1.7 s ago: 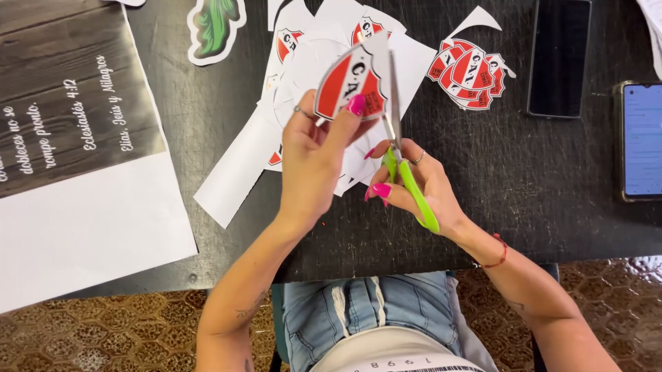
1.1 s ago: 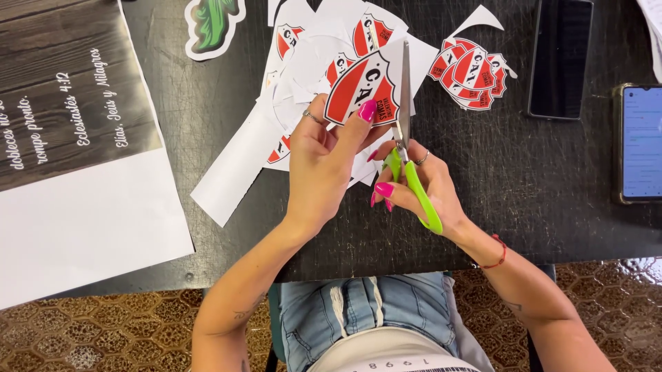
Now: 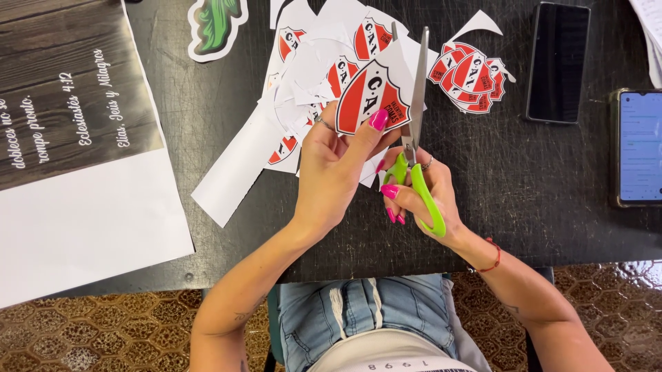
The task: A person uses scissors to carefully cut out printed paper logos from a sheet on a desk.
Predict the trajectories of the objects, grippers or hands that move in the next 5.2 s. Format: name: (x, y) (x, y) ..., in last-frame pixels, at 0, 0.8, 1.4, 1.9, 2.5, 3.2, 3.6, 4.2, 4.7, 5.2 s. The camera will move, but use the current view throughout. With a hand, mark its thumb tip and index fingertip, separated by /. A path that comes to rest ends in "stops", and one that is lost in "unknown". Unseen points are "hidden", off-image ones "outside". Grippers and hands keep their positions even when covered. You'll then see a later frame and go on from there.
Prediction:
green-handled scissors: (411, 155) (404, 158) (398, 160) (398, 161) (403, 160) (409, 158) (410, 159) (409, 155) (399, 161) (396, 163)
red shield logo cutout: (372, 100) (363, 87) (362, 97) (361, 97) (369, 103) (376, 105) (380, 110) (386, 114) (357, 122) (352, 125)
left hand: (380, 119)/(379, 99) (363, 101)/(362, 87) (367, 109)/(363, 99) (365, 111)/(364, 100) (371, 117)/(373, 105) (384, 123)/(387, 103) (391, 129)/(393, 109) (400, 140)/(401, 129) (374, 116)/(357, 121) (368, 123)/(357, 125)
right hand: (387, 190)/(381, 169) (381, 194)/(377, 174) (381, 200)/(378, 174) (379, 199)/(376, 178) (382, 196)/(376, 177) (386, 191)/(380, 176) (386, 189)/(382, 176) (383, 187)/(386, 175) (378, 198)/(373, 173) (377, 201)/(375, 177)

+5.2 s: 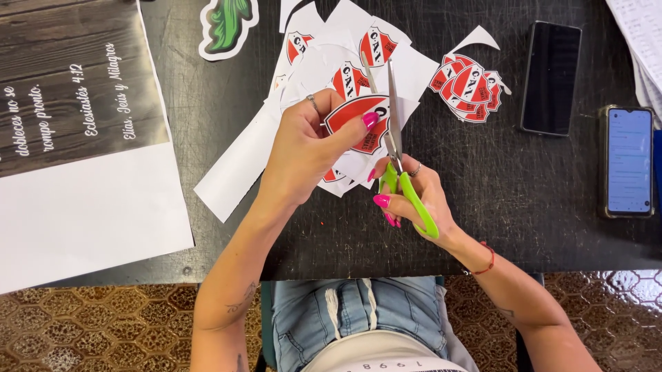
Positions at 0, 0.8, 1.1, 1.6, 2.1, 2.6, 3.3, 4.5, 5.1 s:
green-handled scissors: (397, 163) (403, 163) (406, 162) (406, 163) (407, 162) (405, 158) (400, 160) (409, 154) (435, 132)
red shield logo cutout: (360, 122) (373, 130) (378, 127) (383, 130) (392, 137) (369, 108) (365, 120) (383, 127) (343, 83)
left hand: (375, 120)/(364, 122) (384, 127)/(370, 134) (390, 128)/(377, 133) (399, 129)/(390, 136) (404, 139)/(403, 142) (379, 101)/(370, 106) (387, 111)/(371, 119) (398, 118)/(382, 129) (341, 82)/(338, 95)
right hand: (378, 199)/(376, 177) (380, 196)/(376, 178) (381, 194)/(377, 178) (383, 192)/(378, 178) (383, 191)/(379, 179) (379, 190)/(378, 178) (377, 193)/(375, 174) (384, 186)/(383, 174) (411, 151)/(400, 136)

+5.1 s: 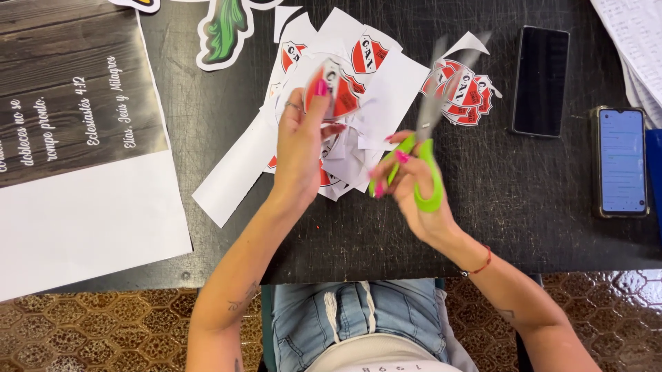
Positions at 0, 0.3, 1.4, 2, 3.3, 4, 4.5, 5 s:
green-handled scissors: (423, 136) (459, 99) (432, 104) (431, 117) (424, 122) (420, 86) (436, 96) (397, 141)
red shield logo cutout: (333, 91) (400, 117) (457, 92) stops
long white paper strip: (235, 170) (235, 170) (294, 170) (300, 205) (245, 187) stops
paper with red C.A.I. shield logo: hidden hidden hidden hidden (320, 166) (347, 180) (301, 131) (298, 140)
shield logo paper piece with pointed edge: hidden hidden hidden hidden (377, 58) (383, 79) outside (403, 60)
square shield logo paper piece: hidden hidden hidden hidden (321, 125) (361, 133) (324, 64) (348, 98)
left hand: (329, 90)/(327, 103) (372, 112)/(368, 108) (299, 211)/(269, 159) (247, 298)/(296, 250) (307, 196)/(331, 185) (341, 234)/(356, 205) (304, 74)/(317, 49) (331, 100)/(350, 89)
right hand: (400, 155)/(390, 141) (413, 121)/(440, 98) (408, 128)/(413, 122) (408, 140)/(413, 130) (404, 144)/(403, 137) (364, 118)/(389, 90) (426, 148)/(408, 114) (395, 178)/(383, 146)

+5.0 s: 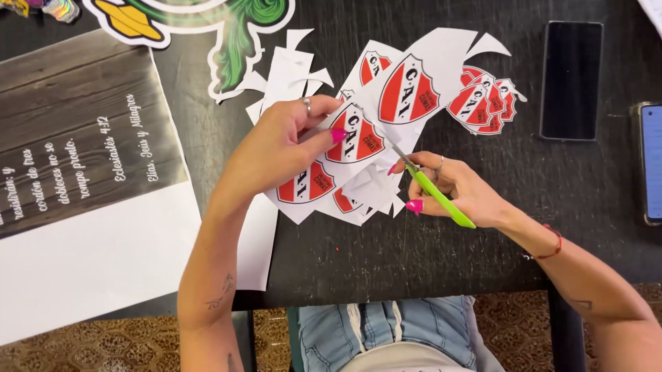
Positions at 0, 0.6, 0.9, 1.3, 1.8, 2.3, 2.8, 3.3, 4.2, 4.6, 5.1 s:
green-handled scissors: (410, 165) (419, 162) (422, 146) (414, 159) (408, 174) (403, 176) (417, 154) (407, 158) (412, 164) (418, 166) (420, 167)
paper with red C.A.I. shield logo: (305, 183) (312, 174) (325, 141) (320, 116) (353, 144) (358, 154) (334, 78) (371, 112) (373, 113) (380, 119) (381, 116)
shield logo paper piece with pointed edge: (411, 91) (419, 84) (426, 70) (409, 100) stops
square shield logo paper piece: (354, 135) (363, 129) (376, 106) (369, 56) (410, 100) (407, 114) (348, 114) stops
left hand: (336, 141)/(356, 126) (346, 138)/(355, 109) (314, 143)/(322, 121) (320, 119)/(322, 99) (344, 147)/(352, 135) (350, 154)/(359, 145) (338, 95)/(327, 73) (385, 128)/(377, 109) (385, 128)/(378, 112) (395, 135)/(390, 115) (400, 131)/(392, 108)
right hand: (409, 205)/(396, 170) (417, 193)/(408, 174) (418, 180)/(411, 166) (410, 208)/(396, 172) (403, 208)/(394, 185) (395, 210)/(387, 193) (405, 191)/(395, 168) (383, 201)/(380, 156) (393, 200)/(390, 179) (397, 201)/(393, 177) (400, 199)/(397, 181)

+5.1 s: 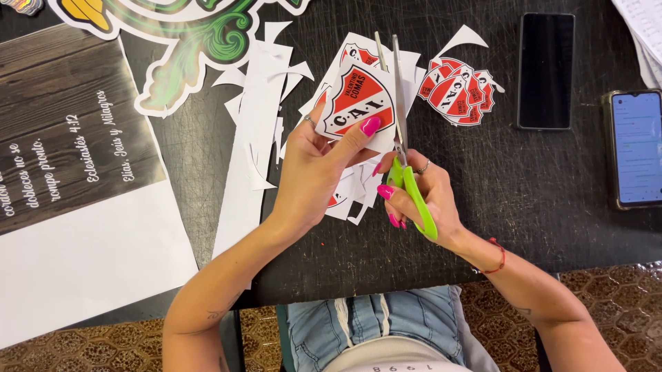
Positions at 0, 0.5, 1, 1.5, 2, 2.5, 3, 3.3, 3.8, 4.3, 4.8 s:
green-handled scissors: (401, 157) (399, 159) (397, 162) (396, 165) (394, 167) (393, 168) (401, 166) (408, 163) (407, 161) (405, 161) (394, 157)
paper with red C.A.I. shield logo: (359, 104) (354, 102) (348, 103) (343, 103) (338, 102) (337, 100) (357, 124) (372, 135) (369, 134) (364, 132) (350, 125)
left hand: (379, 119)/(370, 96) (369, 123)/(362, 99) (369, 124)/(364, 99) (357, 126)/(358, 108) (352, 126)/(354, 109) (349, 126)/(345, 108) (364, 146)/(372, 102) (374, 155)/(375, 146) (365, 152)/(363, 147) (363, 156)/(367, 139) (341, 142)/(337, 109)
right hand: (383, 190)/(379, 171) (384, 193)/(381, 179) (383, 197)/(380, 183) (380, 198)/(382, 190) (381, 201)/(381, 192) (376, 202)/(380, 193) (377, 199)/(378, 184) (382, 195)/(386, 168) (381, 194)/(382, 177) (383, 193)/(382, 180) (377, 192)/(376, 178)

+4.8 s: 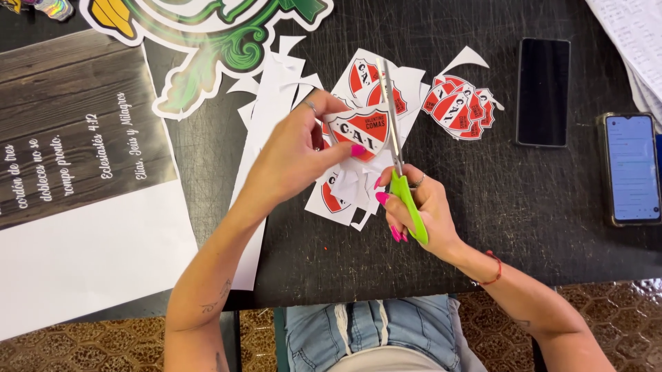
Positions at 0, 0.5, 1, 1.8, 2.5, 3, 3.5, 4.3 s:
green-handled scissors: (398, 165) (395, 161) (401, 168) (405, 171) (405, 171) (412, 165) stops
paper with red C.A.I. shield logo: (360, 132) (330, 69) (363, 97) (369, 105) (368, 103) (379, 112) (377, 109) (371, 107)
left hand: (350, 148)/(348, 117) (316, 92)/(296, 92) (368, 129)/(369, 109) (376, 138)/(375, 121) (376, 135)/(377, 115) (385, 144)/(388, 129) (379, 139)/(383, 123) (376, 138)/(378, 121)

